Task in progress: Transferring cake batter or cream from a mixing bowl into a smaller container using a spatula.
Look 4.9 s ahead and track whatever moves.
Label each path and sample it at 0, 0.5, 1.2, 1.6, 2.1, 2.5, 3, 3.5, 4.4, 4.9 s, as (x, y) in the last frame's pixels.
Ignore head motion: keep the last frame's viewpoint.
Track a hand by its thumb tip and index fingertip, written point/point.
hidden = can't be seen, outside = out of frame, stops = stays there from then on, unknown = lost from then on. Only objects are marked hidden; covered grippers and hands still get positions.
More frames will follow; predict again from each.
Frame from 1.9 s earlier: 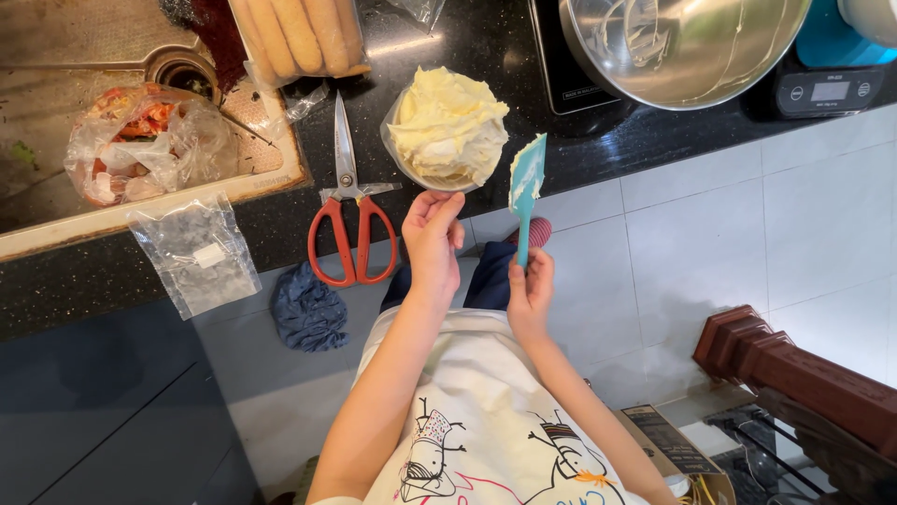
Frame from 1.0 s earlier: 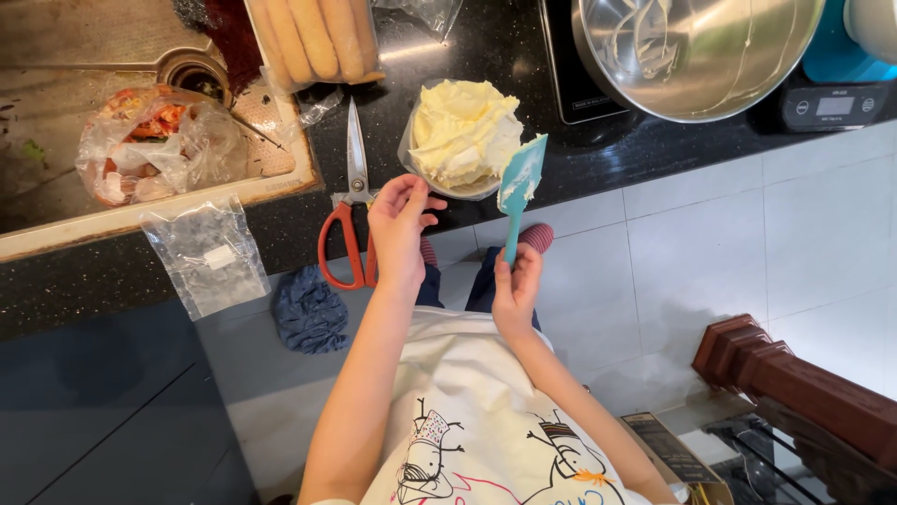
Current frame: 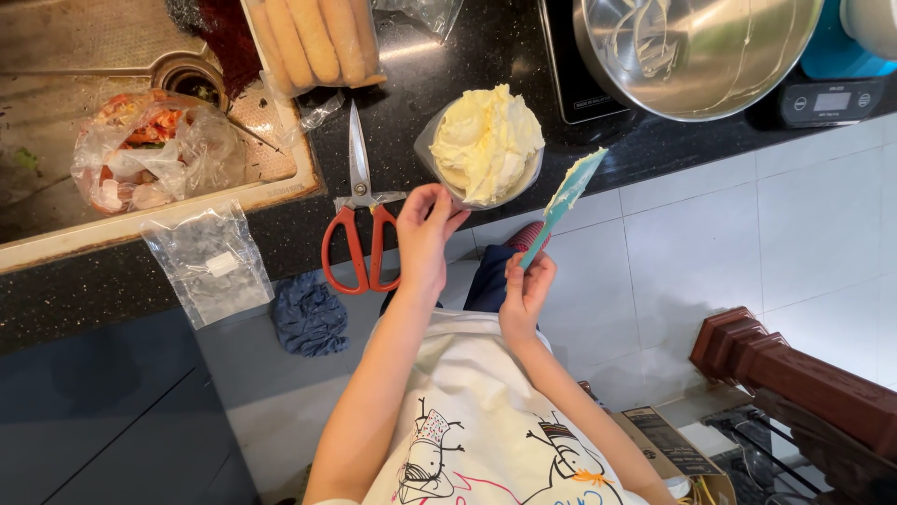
teal silicone spatula: (554, 215) (571, 225) (498, 203) (498, 210) (515, 237) (546, 256) (533, 249) (506, 213) (514, 229) (530, 256)
clear plastic tub of cream: (481, 149) (504, 140) (506, 136) stops
left hand: (443, 192)/(449, 191) (489, 218)/(457, 188) (465, 208)/(470, 201) (465, 208)/(471, 201) (458, 210)/(471, 196) (457, 208)/(469, 195) (457, 216)/(469, 196) stops
right hand: (515, 266)/(527, 254) (530, 271)/(544, 260) (493, 247)/(508, 240) (497, 257)/(510, 252) (525, 297)/(537, 288) (550, 321)/(533, 307) (537, 302)/(548, 285) (508, 270)/(523, 262) (521, 292)/(533, 285) (549, 324)/(559, 314)

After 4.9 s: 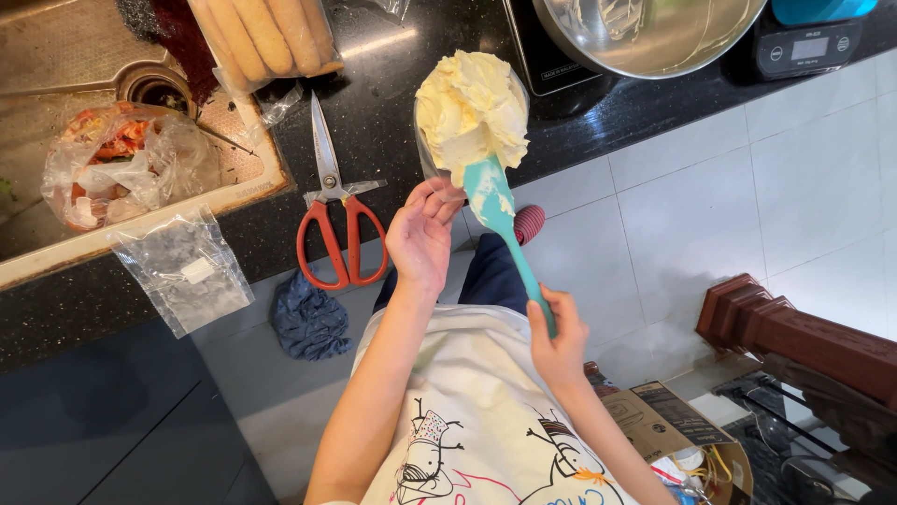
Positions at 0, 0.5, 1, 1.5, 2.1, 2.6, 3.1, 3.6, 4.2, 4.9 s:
teal silicone spatula: (507, 237) (573, 255) (722, 163) (817, 89) outside outside outside outside (707, 60) outside
clear plastic tub of cream: (471, 115) (486, 136) stops
large stainless steel mixing bowl: (648, 17) (648, 17) (648, 17) (648, 17) (648, 17) outside outside outside outside outside
left hand: (417, 202)/(441, 179) (399, 226)/(397, 204) (616, 189)/(613, 173) (744, 117)/(740, 97) (727, 85)/(727, 72) (647, 76)/(580, 77) outside outside outside outside
right hand: (533, 304)/(541, 293) (591, 318)/(561, 317) (748, 228)/(711, 230) (859, 149)/(829, 160) outside (879, 49)/(844, 62) outside outside (783, 73)/(779, 69) (825, 32)/(820, 20)

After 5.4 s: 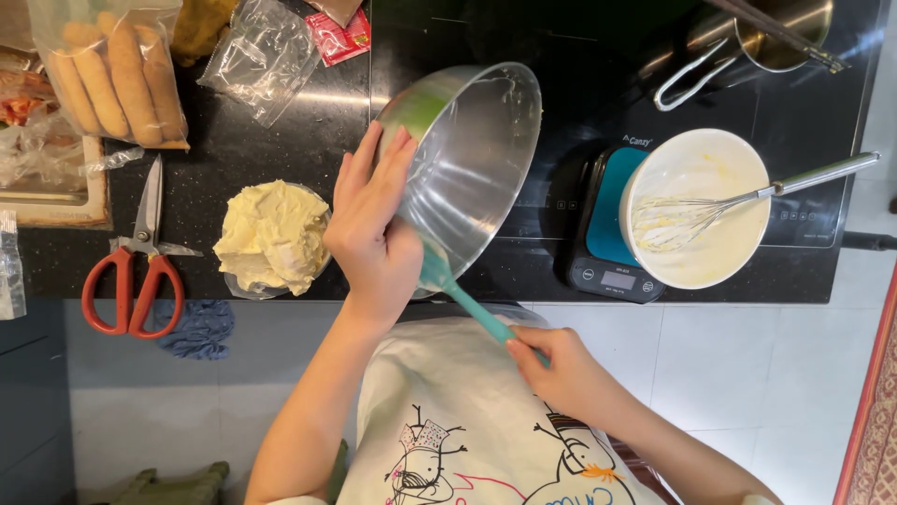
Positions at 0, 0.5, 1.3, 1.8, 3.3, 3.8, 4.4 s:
teal silicone spatula: (462, 297) (508, 245) (461, 142) (436, 178) (522, 200) (465, 280) (488, 266)
large stainless steel mixing bowl: (454, 171) (450, 174) (442, 175) (449, 190) (462, 203) (464, 207) (460, 192)
left hand: (388, 207)/(414, 141) (366, 206)/(384, 128) (348, 183)/(370, 111) (357, 165)/(410, 93) (390, 182)/(427, 113) (371, 218)/(401, 145) (367, 213)/(394, 137)
right hand: (510, 341)/(505, 336) (548, 281)/(535, 289) (509, 196)/(513, 179) (521, 196)/(492, 163) (575, 253)/(578, 237) (520, 334)/(503, 320) (535, 316)/(530, 308)

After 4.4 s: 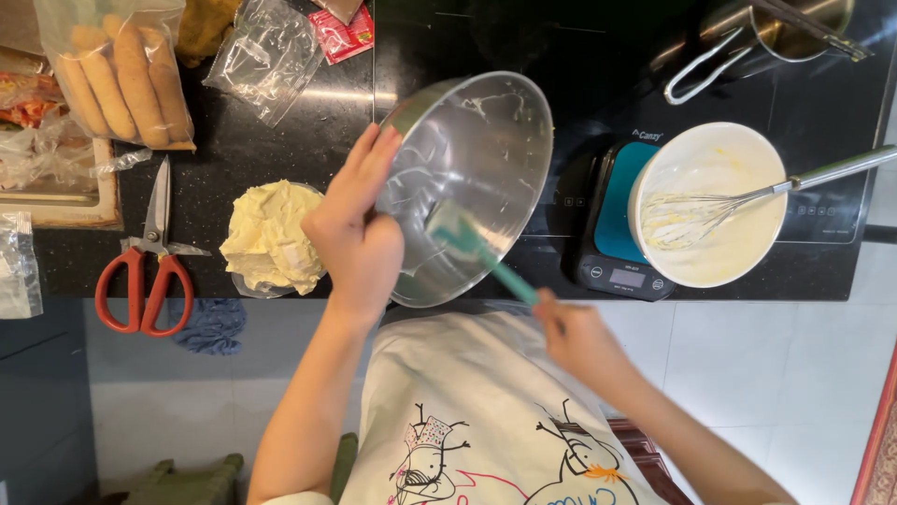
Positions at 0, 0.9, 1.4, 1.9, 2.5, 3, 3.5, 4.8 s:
teal silicone spatula: (493, 262) (503, 243) (479, 184) (480, 203) (563, 211) (515, 251) (443, 265) (548, 192)
large stainless steel mixing bowl: (461, 188) (477, 186) (477, 202) (485, 222) (493, 208) (514, 214) (495, 217) (454, 203)
left hand: (370, 211)/(394, 134) (389, 241)/(399, 177) (373, 227)/(400, 162) (414, 187)/(478, 133) (409, 184)/(461, 124) (449, 209)/(508, 154) (394, 264)/(416, 197) (401, 107)/(447, 51)
right hand: (542, 312)/(537, 304) (538, 290)/(529, 287) (529, 232)/(532, 213) (556, 219)/(516, 191) (635, 240)/(635, 221) (562, 258)/(562, 251) (490, 296)/(480, 298) (635, 204)/(613, 188)

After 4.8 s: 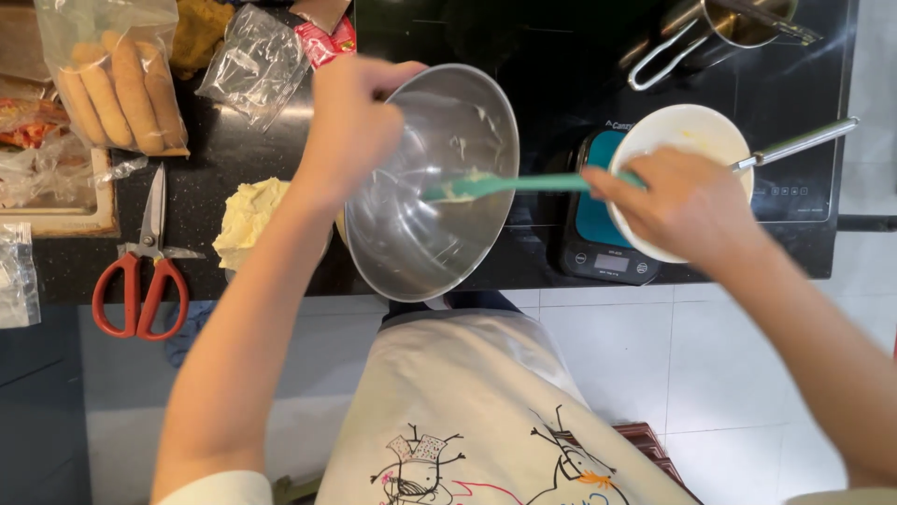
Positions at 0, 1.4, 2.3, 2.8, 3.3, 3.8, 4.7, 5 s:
teal silicone spatula: (526, 182) (568, 220) (383, 257) (381, 263) (370, 264) (374, 265) (430, 280) (436, 273)
clear plastic tub of cream: (256, 224) (256, 224) (253, 301) (239, 293) (253, 274) (248, 271) (252, 270) (254, 266)
large stainless steel mixing bowl: (430, 182) (492, 136) (493, 128) stops
left hand: (384, 107)/(424, 53) (423, 199)/(385, 140) (318, 341)/(309, 298) (279, 347)/(279, 295) (295, 332)/(304, 291) (292, 334)/(301, 288) stops
right hand: (607, 190)/(585, 175) (608, 287)/(587, 282) (423, 311)/(420, 297) (412, 322)/(413, 303) (382, 320)/(392, 306) (384, 313)/(397, 308) (467, 327)/(476, 318) (466, 326)/(465, 329)

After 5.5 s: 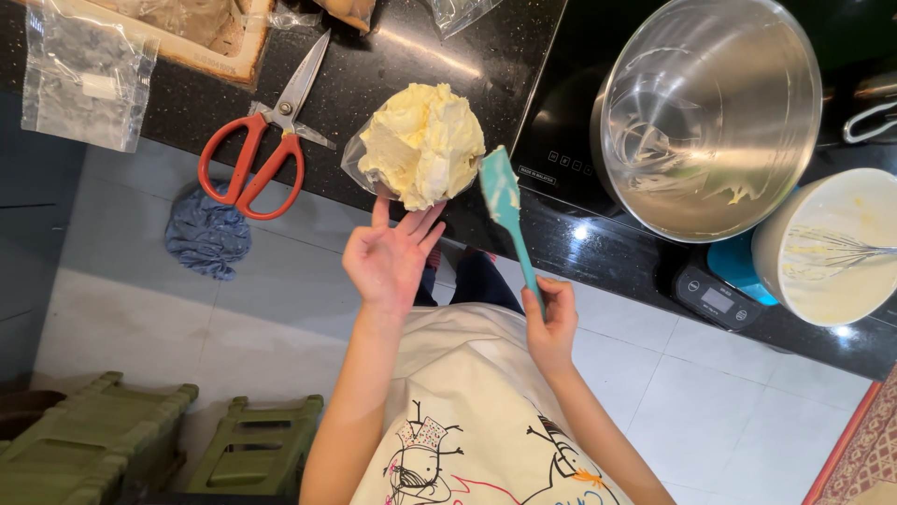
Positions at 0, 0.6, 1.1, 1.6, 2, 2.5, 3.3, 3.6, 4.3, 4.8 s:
teal silicone spatula: (516, 234) (495, 230) (511, 241) (584, 267) (660, 276) (770, 226) (710, 181) (610, 215) (678, 211) (576, 295)
large stainless steel mixing bowl: (708, 119) (708, 119) (708, 119) (708, 119) (708, 119) (708, 119) (698, 132) (704, 142) (679, 165) (687, 159)
left hand: (377, 225)/(391, 173) (345, 225)/(359, 174) (347, 224)/(360, 174) (361, 248)/(346, 214) (494, 247)/(503, 230) (576, 138)/(571, 86) (611, 114)/(679, 41) (614, 152)/(680, 83) (589, 175)/(654, 119) (600, 203)/(658, 149)
right hand: (526, 294)/(536, 285) (532, 269)/(543, 263) (547, 280)/(558, 274) (610, 321)/(587, 316) (677, 342)/(645, 338) (803, 303)/(801, 283) (748, 251)/(756, 222) (640, 284)/(641, 276) (705, 280)/(715, 261) (596, 329)/(570, 323)

